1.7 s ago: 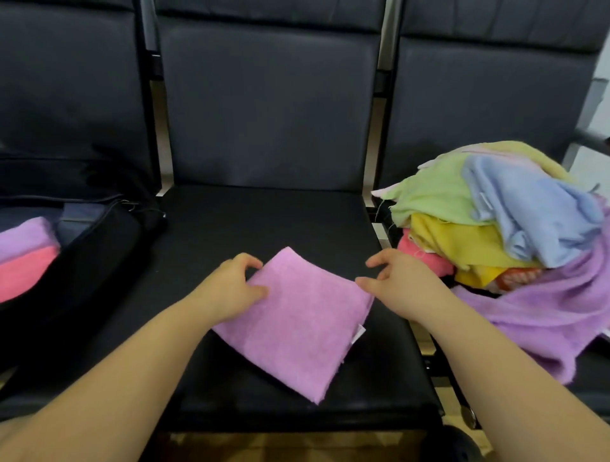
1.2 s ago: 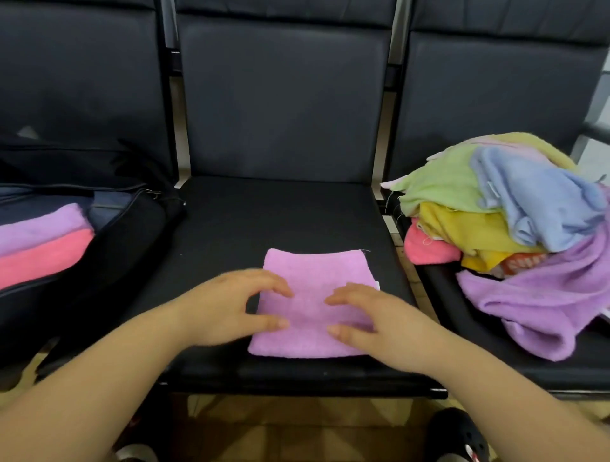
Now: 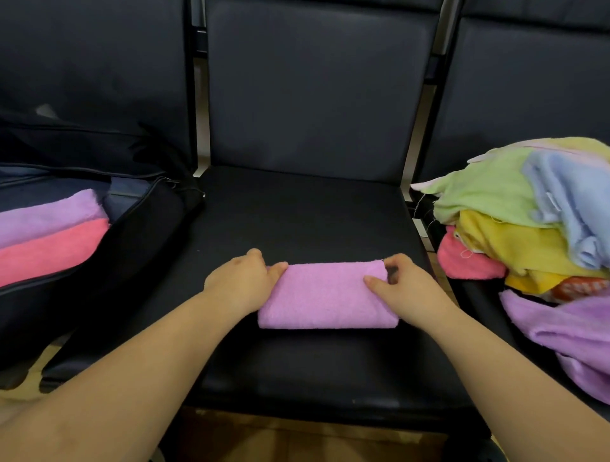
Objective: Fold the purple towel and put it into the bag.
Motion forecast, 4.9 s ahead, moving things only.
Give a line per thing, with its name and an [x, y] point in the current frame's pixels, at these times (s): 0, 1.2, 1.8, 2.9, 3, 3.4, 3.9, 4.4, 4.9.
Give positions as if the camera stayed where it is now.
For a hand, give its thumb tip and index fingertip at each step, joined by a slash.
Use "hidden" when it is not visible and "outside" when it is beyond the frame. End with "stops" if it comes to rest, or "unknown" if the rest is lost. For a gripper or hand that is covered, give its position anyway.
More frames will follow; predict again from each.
purple towel: [327, 295] [294, 338] [100, 237] [34, 208] [39, 210] [28, 202] [28, 195] stops
left hand: [283, 257]/[260, 267] [274, 278]/[256, 266] outside outside outside [17, 224]/outside [94, 193]/[109, 203] [461, 217]/[458, 199] outside
right hand: [365, 277]/[376, 266] [274, 347]/[281, 300] [117, 240]/[156, 223] [52, 175]/[59, 161] [76, 196]/[74, 178] [2, 208]/[63, 190] [86, 201]/[140, 183] [479, 236]/[480, 222] outside

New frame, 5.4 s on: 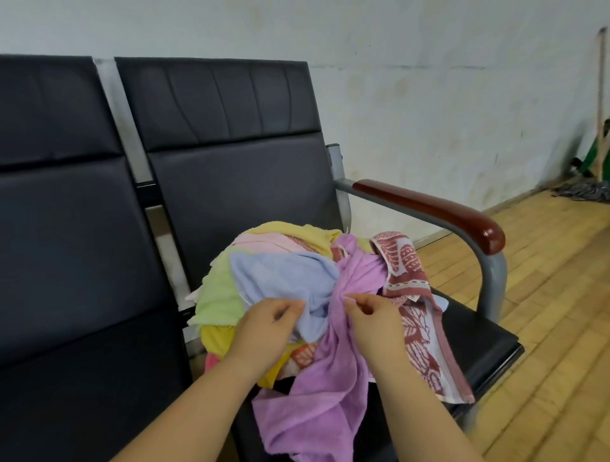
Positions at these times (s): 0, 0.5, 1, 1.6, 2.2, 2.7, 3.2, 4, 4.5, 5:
purple towel: [335, 352] [305, 348] [143, 453] outside outside outside hidden hidden outside outside
left hand: [307, 297]/[305, 315] [297, 289]/[308, 293] [107, 367]/[146, 348] outside outside outside unknown
right hand: [348, 295]/[342, 296] [315, 288]/[330, 272] [183, 370]/[165, 330] outside outside outside outside outside [148, 432]/[177, 461] [100, 459]/[130, 373]

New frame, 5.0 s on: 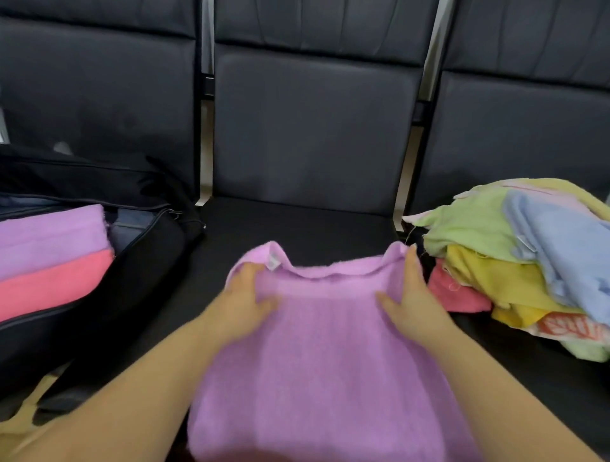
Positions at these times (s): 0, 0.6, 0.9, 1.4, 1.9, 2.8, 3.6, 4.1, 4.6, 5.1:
purple towel: [326, 367] [325, 373] [322, 366] [319, 366] [321, 378] [315, 428] [326, 451] [316, 364] [310, 349] [317, 340]
left hand: [278, 294]/[263, 273] [307, 349]/[269, 332] [305, 324]/[277, 291] [268, 363]/[238, 346] [225, 337]/[202, 335] [156, 449]/[198, 385] [172, 294]/[159, 321] [240, 260]/[222, 222] [270, 315]/[241, 271] [216, 363]/[182, 351]
right hand: [379, 292]/[409, 247] [349, 333]/[379, 302] [350, 320]/[367, 287] [358, 360]/[377, 333] [396, 361]/[410, 324] outside/[437, 421] [478, 321]/[484, 342] [398, 272]/[414, 243] [350, 321]/[382, 288] [411, 352]/[422, 325]

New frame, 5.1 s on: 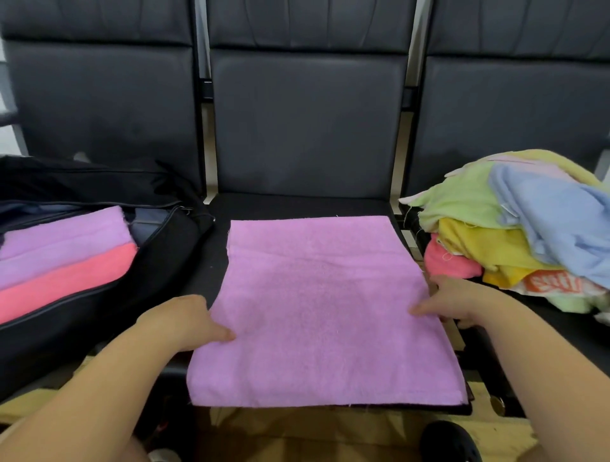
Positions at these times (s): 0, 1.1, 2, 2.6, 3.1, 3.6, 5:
purple towel: [322, 310] [318, 296] [316, 291] [309, 299] [345, 320] [324, 313] [320, 328]
left hand: [234, 333]/[204, 324] [191, 267]/[206, 265] [208, 329]/[197, 343] [160, 255]/[169, 241] [119, 147]/[131, 138] [201, 219]/[193, 204] [254, 332]/[254, 299]
right hand: [408, 314]/[418, 293] [438, 275]/[435, 273] [420, 338]/[429, 334] [479, 276]/[453, 246] outside/[576, 136] [436, 213]/[448, 207] [376, 329]/[381, 301]

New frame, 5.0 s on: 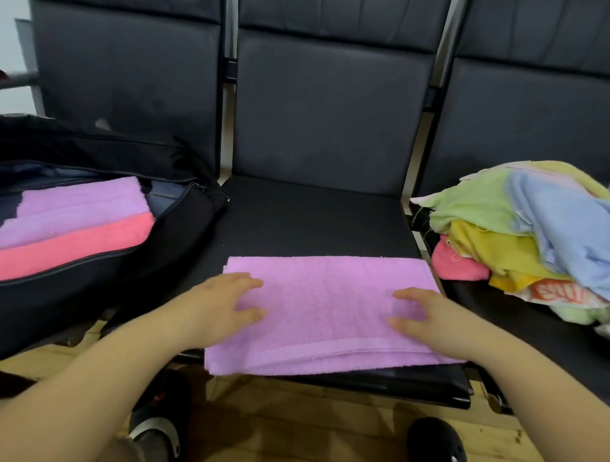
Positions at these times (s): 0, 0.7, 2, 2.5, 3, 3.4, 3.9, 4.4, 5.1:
purple towel: [329, 312] [322, 278] [371, 271] [378, 298] [368, 296] [359, 296] [346, 292] [344, 316] [262, 327]
left hand: [265, 309]/[265, 279] [241, 351]/[245, 324] [314, 207]/[322, 200] [332, 289]/[329, 280] [341, 335]/[344, 298] [317, 271]/[308, 286] [318, 282]/[296, 276] [315, 297]/[305, 286] [258, 270]/[260, 264]
right hand: [383, 318]/[389, 293] [270, 330]/[267, 312] [426, 251]/[416, 256] [411, 301]/[413, 295] [387, 341]/[381, 299] [393, 322]/[393, 270] [377, 275]/[379, 274] [342, 312]/[350, 297] [263, 325]/[273, 310]

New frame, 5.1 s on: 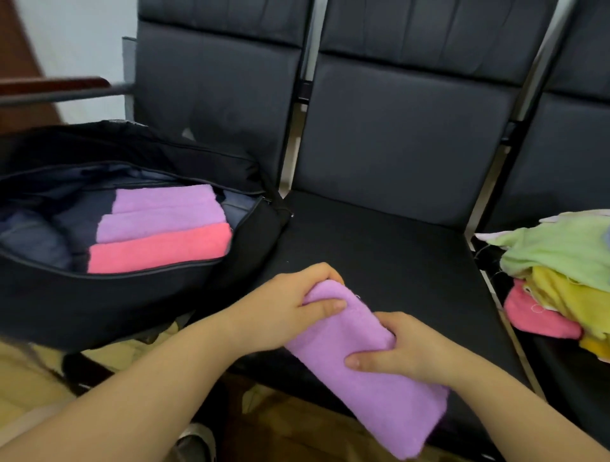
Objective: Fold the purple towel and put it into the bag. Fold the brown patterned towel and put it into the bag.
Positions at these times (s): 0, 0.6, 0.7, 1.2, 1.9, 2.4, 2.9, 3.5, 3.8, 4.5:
purple towel: [364, 367] [179, 257] [167, 235] [136, 177] [160, 166] [151, 170] [140, 156] hidden hidden hidden
left hand: [348, 300]/[349, 294] [153, 215]/[160, 212] [136, 202]/[143, 196] [94, 183]/[105, 176] [129, 173]/[108, 152] [136, 182]/[117, 174] [177, 172]/[180, 166] [539, 257]/[531, 235] outside outside
right hand: [344, 358]/[347, 340] [234, 267]/[239, 258] [219, 247]/[230, 239] [182, 170]/[185, 169] [193, 165]/[208, 135] [162, 180]/[174, 180] [204, 196]/[207, 166] [538, 267]/[548, 237] outside outside

